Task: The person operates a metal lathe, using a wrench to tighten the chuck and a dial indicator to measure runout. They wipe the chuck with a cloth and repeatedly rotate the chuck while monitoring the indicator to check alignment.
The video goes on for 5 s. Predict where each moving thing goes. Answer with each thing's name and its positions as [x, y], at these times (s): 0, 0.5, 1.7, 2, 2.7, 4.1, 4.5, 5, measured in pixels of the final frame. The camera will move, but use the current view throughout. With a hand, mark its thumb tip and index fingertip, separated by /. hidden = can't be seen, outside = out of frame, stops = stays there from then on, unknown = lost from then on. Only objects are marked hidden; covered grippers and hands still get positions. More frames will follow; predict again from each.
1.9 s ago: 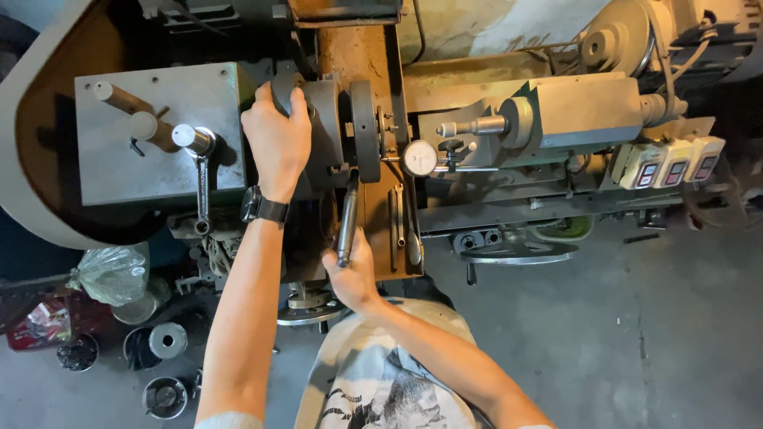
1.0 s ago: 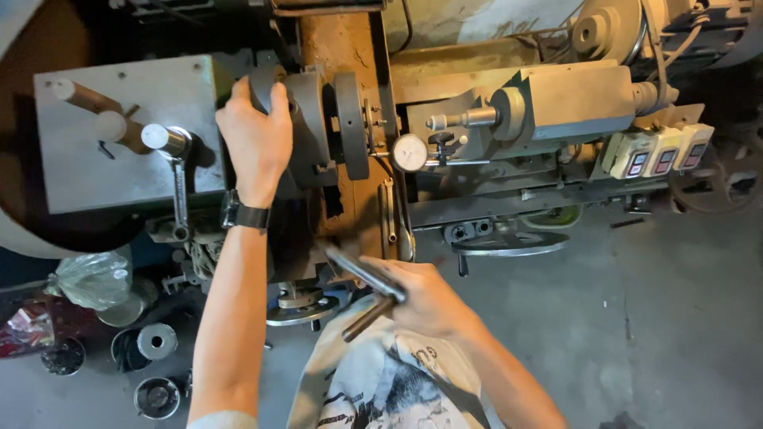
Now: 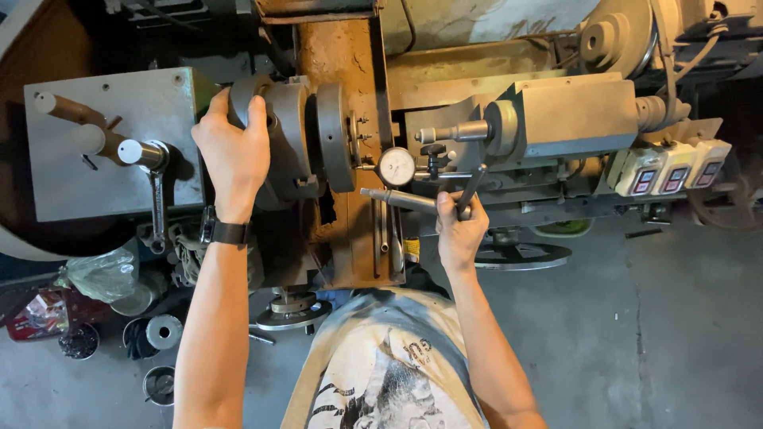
T-handle metal chuck wrench: [432, 205] [432, 200] [429, 215] [413, 236] [412, 239] [419, 233] stops
round steel lathe chuck with disc workpiece: [288, 139] [285, 137] [283, 141] [274, 142] [285, 145] [279, 152] [278, 142] [275, 147]
left hand: [256, 97]/[243, 86] [253, 97]/[236, 86] [249, 98]/[235, 90] [240, 86]/[206, 71] [275, 186]/[234, 168] [271, 176]/[229, 159] [246, 106]/[220, 93] [281, 202]/[235, 189]
right hand: [442, 196]/[447, 204] [443, 191]/[448, 200] [441, 205]/[445, 216] [424, 223]/[431, 235] [422, 225]/[427, 236] [428, 218]/[433, 228] stops

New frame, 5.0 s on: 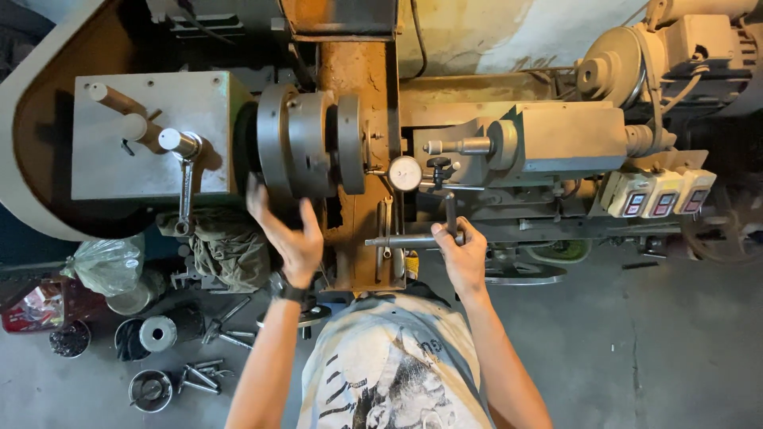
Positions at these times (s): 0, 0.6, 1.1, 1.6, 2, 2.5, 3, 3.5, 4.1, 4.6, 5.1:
T-handle metal chuck wrench: [426, 241] [441, 228] [450, 225] [443, 213] [442, 211] [436, 212] [420, 232] [420, 228] [420, 233] stops
left hand: [305, 194]/[267, 176] [296, 185]/[260, 166] [290, 96]/[269, 107] [294, 96]/[267, 95] [291, 96]/[265, 95] [293, 95]/[266, 95] [290, 98]/[266, 93] [300, 218]/[262, 202] [278, 123]/[255, 106] [292, 184]/[255, 166] [284, 171]/[251, 148]
right hand: [436, 226]/[441, 237] [451, 216]/[455, 223] [460, 216]/[465, 224] [455, 201]/[458, 210] [454, 200]/[455, 209] [446, 200]/[448, 206] [432, 218]/[436, 228] [432, 216]/[435, 225] [431, 220]/[438, 229] stops

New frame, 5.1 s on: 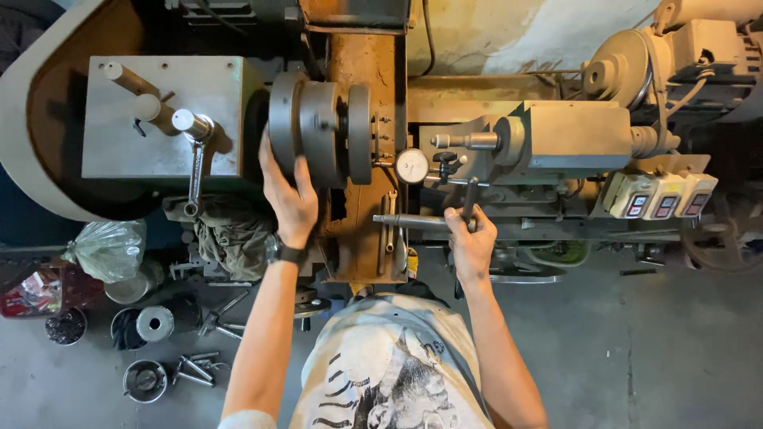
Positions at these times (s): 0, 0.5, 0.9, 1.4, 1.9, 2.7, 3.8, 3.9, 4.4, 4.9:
T-handle metal chuck wrench: [438, 223] [444, 219] [447, 213] [437, 209] [452, 207] [425, 229] [432, 226] stops
left hand: [301, 157]/[270, 133] [300, 85]/[270, 68] [301, 96]/[278, 91] [299, 97]/[278, 91] [301, 96]/[280, 90] [299, 142]/[272, 120] [292, 157]/[258, 135] [304, 189]/[271, 172] [300, 84]/[274, 63] [307, 206]/[274, 190]
right hand: [448, 211]/[454, 221] [456, 209]/[461, 218] [461, 205]/[463, 213] [451, 197]/[453, 206] [462, 198]/[463, 206] [437, 216]/[441, 226] [443, 216]/[447, 227] stops

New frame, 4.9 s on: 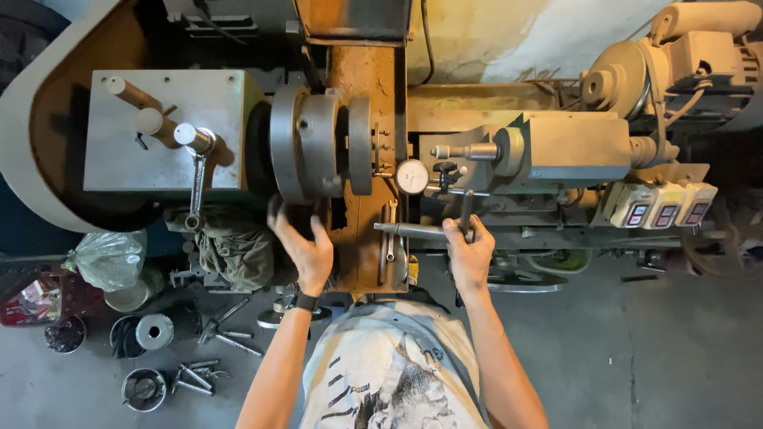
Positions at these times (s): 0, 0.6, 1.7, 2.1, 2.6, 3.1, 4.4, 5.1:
T-handle metal chuck wrench: [438, 232] [443, 232] [441, 220] [441, 236] [439, 242] [430, 253] [358, 232] [344, 222]
round steel lathe chuck with disc workpiece: [318, 144] [318, 154] [321, 155] [319, 150] [319, 149] [323, 142] [328, 134] [330, 131]
left hand: [312, 212]/[279, 196] [301, 97]/[280, 108] [306, 102]/[280, 102] [300, 107]/[282, 101] [312, 214]/[272, 196] [306, 120]/[282, 101] [311, 84]/[290, 82] [312, 83]/[291, 80]
right hand: [447, 221]/[453, 231] [456, 223]/[459, 231] [452, 209]/[456, 218] [454, 227]/[457, 236] [450, 232]/[455, 241] [439, 244]/[443, 254] [344, 262]/[350, 248] [325, 243]/[334, 239]

